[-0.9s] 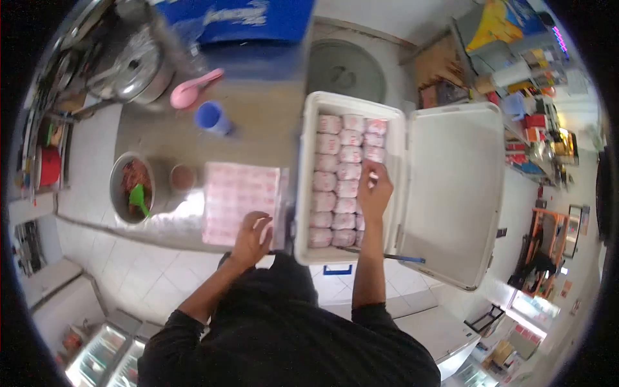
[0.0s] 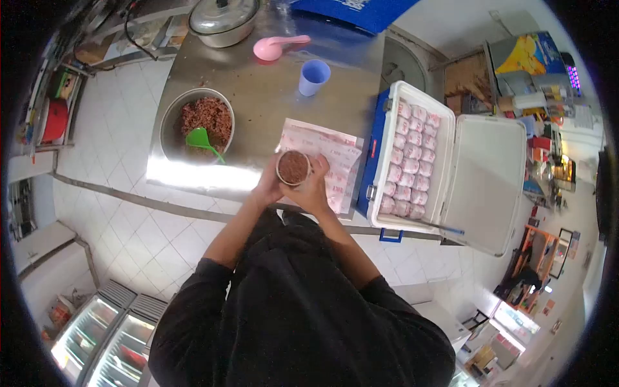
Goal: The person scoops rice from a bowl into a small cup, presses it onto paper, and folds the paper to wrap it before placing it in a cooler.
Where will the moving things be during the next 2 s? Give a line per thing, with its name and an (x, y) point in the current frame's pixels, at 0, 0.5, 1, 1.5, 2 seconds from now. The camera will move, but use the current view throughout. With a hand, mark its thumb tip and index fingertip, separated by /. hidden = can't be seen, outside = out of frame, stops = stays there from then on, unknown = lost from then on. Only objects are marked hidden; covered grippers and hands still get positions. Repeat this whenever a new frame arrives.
small clear cup: (293, 167) (322, 165) (327, 165) (320, 164) (257, 199)
molded portion of brown rice: (293, 167) hidden hidden hidden (321, 174)
left hand: (279, 152)/(297, 154) (332, 172)/(329, 153) (331, 178)/(333, 158) (323, 183)/(331, 164) (261, 197)/(246, 180)
right hand: (283, 184)/(314, 155) (339, 230)/(358, 216) (347, 168)/(350, 158) (338, 146)/(338, 144) (345, 138)/(351, 130)

